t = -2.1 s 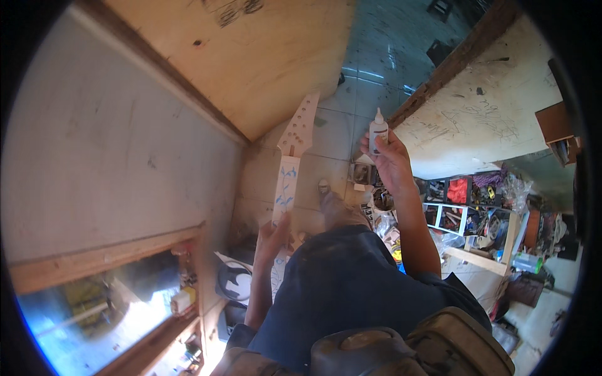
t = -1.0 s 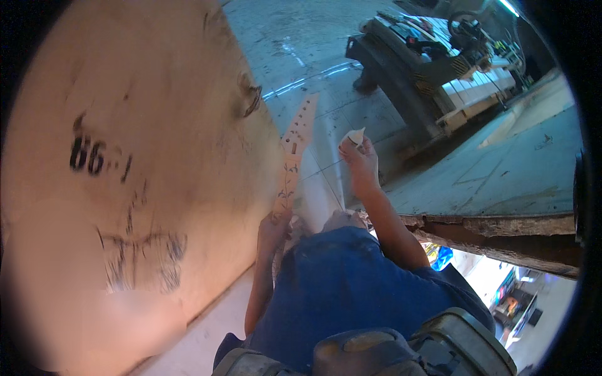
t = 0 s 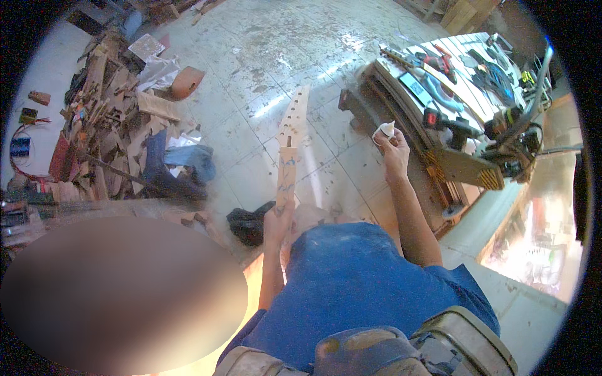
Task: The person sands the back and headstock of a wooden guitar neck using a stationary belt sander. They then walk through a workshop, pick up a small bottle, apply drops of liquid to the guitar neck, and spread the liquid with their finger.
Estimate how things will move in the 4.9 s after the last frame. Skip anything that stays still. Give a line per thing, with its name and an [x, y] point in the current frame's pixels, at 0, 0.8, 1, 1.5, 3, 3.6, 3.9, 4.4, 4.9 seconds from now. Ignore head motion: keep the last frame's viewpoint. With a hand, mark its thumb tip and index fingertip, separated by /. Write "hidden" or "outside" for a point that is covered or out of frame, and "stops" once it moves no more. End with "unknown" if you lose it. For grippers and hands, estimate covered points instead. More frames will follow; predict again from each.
wooden guitar neck with blue vine inlay: [286, 180] [267, 49] [277, 39] [306, 15] outside outside outside outside outside
small white glue bottle: [385, 133] [345, 65] [347, 59] [356, 25] [356, 9] [428, 37] [449, 62] [455, 73] hidden
left hand: [293, 201]/[291, 212] [264, 57]/[261, 68] [273, 47]/[269, 58] [294, 19]/[287, 27] outside/[298, 1] outside outside outside outside
right hand: [377, 134]/[382, 127] [339, 65]/[344, 64] [340, 58]/[346, 59] [349, 22]/[357, 26] [354, 6]/[362, 11] [424, 34]/[430, 39] [449, 58]/[453, 64] [450, 69]/[455, 77] [401, 33]/[403, 36]

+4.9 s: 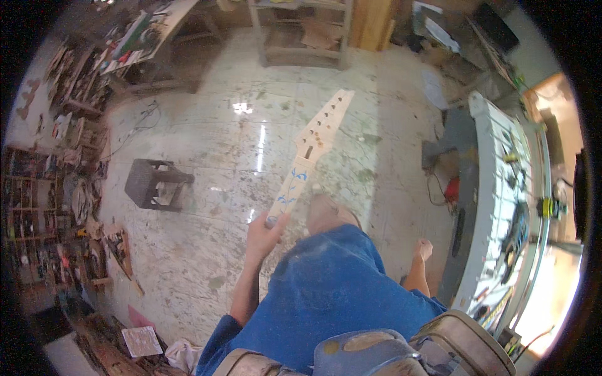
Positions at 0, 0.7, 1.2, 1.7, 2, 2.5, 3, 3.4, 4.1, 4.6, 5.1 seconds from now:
wooden guitar neck with blue vine inlay: [293, 187] [181, 114] [148, 106] [151, 100] [155, 91] [155, 85] [149, 89] stops
left hand: [288, 217]/[282, 215] [185, 127]/[191, 135] [150, 111]/[154, 120] [150, 102]/[154, 108] [155, 88]/[161, 91] [155, 82]/[162, 88] [150, 87]/[158, 94] stops
right hand: [420, 241]/[422, 241] [255, 55]/[263, 56] [219, 49]/[226, 50] [179, 33]/[183, 32] [178, 34]/[183, 32] [159, 34]/[162, 34] [128, 59]/[128, 60] [122, 67]/[120, 68] stops

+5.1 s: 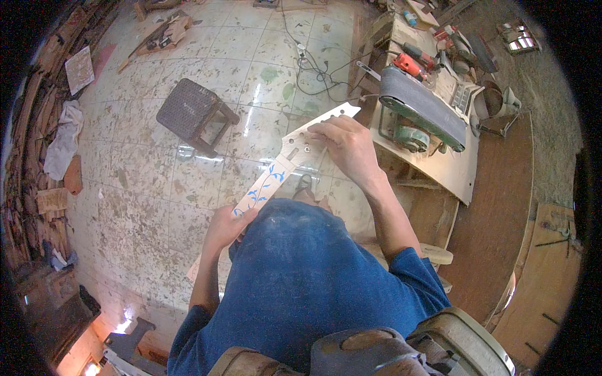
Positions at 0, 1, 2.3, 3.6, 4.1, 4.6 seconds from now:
right hand: [321, 138]/[316, 131] [315, 140]/[311, 133] [316, 147]/[311, 138] [316, 146]/[311, 139] [331, 130]/[325, 123] [332, 132]/[325, 124]

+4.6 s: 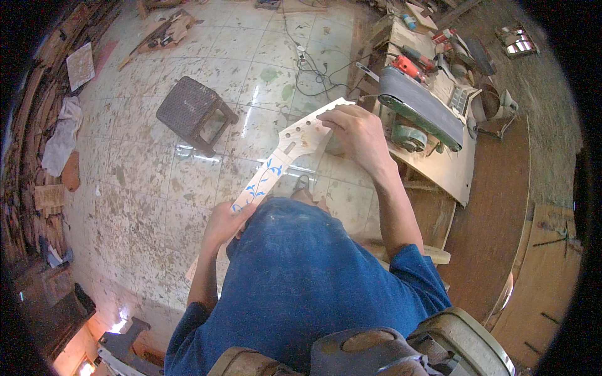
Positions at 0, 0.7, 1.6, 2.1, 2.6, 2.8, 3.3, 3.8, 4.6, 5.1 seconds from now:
wooden guitar neck with blue vine inlay: [265, 178] [264, 178] [265, 179] [237, 152] [257, 158] [258, 164] [266, 157] [261, 165] [252, 170] [253, 168]
left hand: [254, 205]/[247, 217] [253, 205]/[246, 215] [254, 205]/[248, 212] [236, 181]/[236, 196] [256, 186]/[253, 196] [260, 192]/[259, 204] [264, 185]/[262, 200] [256, 195]/[253, 207] [247, 200]/[245, 210] [247, 198]/[246, 207]
right hand: [332, 127]/[325, 119] [333, 129]/[326, 121] [351, 127]/[345, 118] [399, 168]/[398, 167] [411, 158]/[413, 160] [415, 160]/[416, 163] [350, 124]/[350, 120] [308, 114]/[301, 109] [287, 122]/[283, 115] [287, 110]/[282, 105]

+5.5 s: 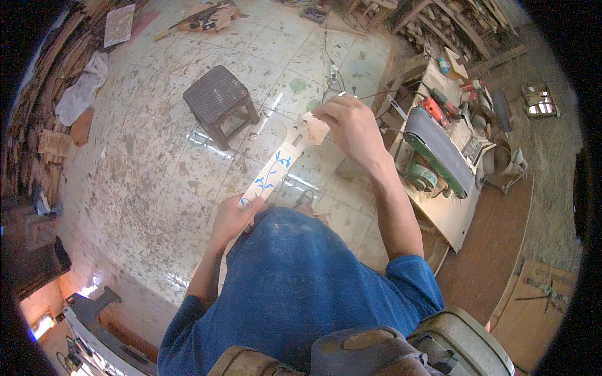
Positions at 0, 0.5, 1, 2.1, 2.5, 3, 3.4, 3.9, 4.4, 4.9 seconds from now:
wooden guitar neck with blue vine inlay: [273, 172] [273, 171] [267, 171] [250, 169] [253, 169] [257, 173] [261, 178] [261, 192] [225, 205] [162, 232]
left hand: [261, 200]/[257, 207] [262, 199]/[255, 210] [256, 201]/[253, 209] [241, 198]/[239, 208] [245, 200]/[243, 210] [254, 201]/[252, 210] [262, 207]/[260, 218] [268, 219]/[265, 233] [232, 233]/[237, 241] [174, 256]/[185, 263]
right hand: [323, 118]/[319, 113] [335, 115]/[328, 109] [334, 114]/[326, 108] [316, 146]/[340, 95] [301, 145]/[312, 101] [299, 148]/[295, 104] [302, 143]/[294, 104] [296, 154]/[282, 118] [244, 148]/[231, 114] [122, 191]/[100, 155]

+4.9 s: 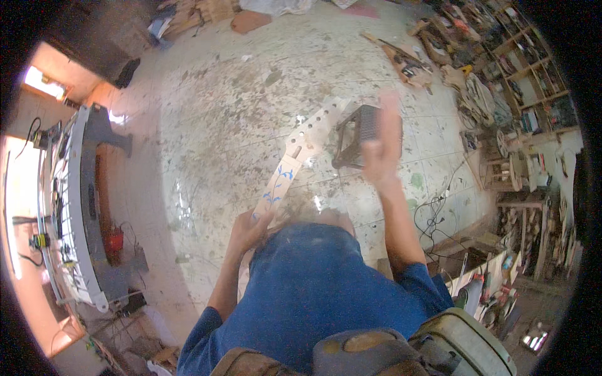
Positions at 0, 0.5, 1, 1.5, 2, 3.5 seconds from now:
wooden guitar neck with blue vine inlay: [279, 184] [232, 160] [168, 146] [126, 149] [109, 155] [80, 150]
left hand: [271, 212]/[265, 222] [230, 185]/[233, 197] [175, 154]/[182, 164] [133, 154]/[141, 158] [114, 158]/[121, 163] [82, 148]/[88, 152]
right hand: [341, 145]/[360, 101] [295, 33]/[290, 29] [211, 57]/[215, 67] [134, 92]/[133, 85] [87, 126]/[79, 119] [64, 126]/[60, 127]

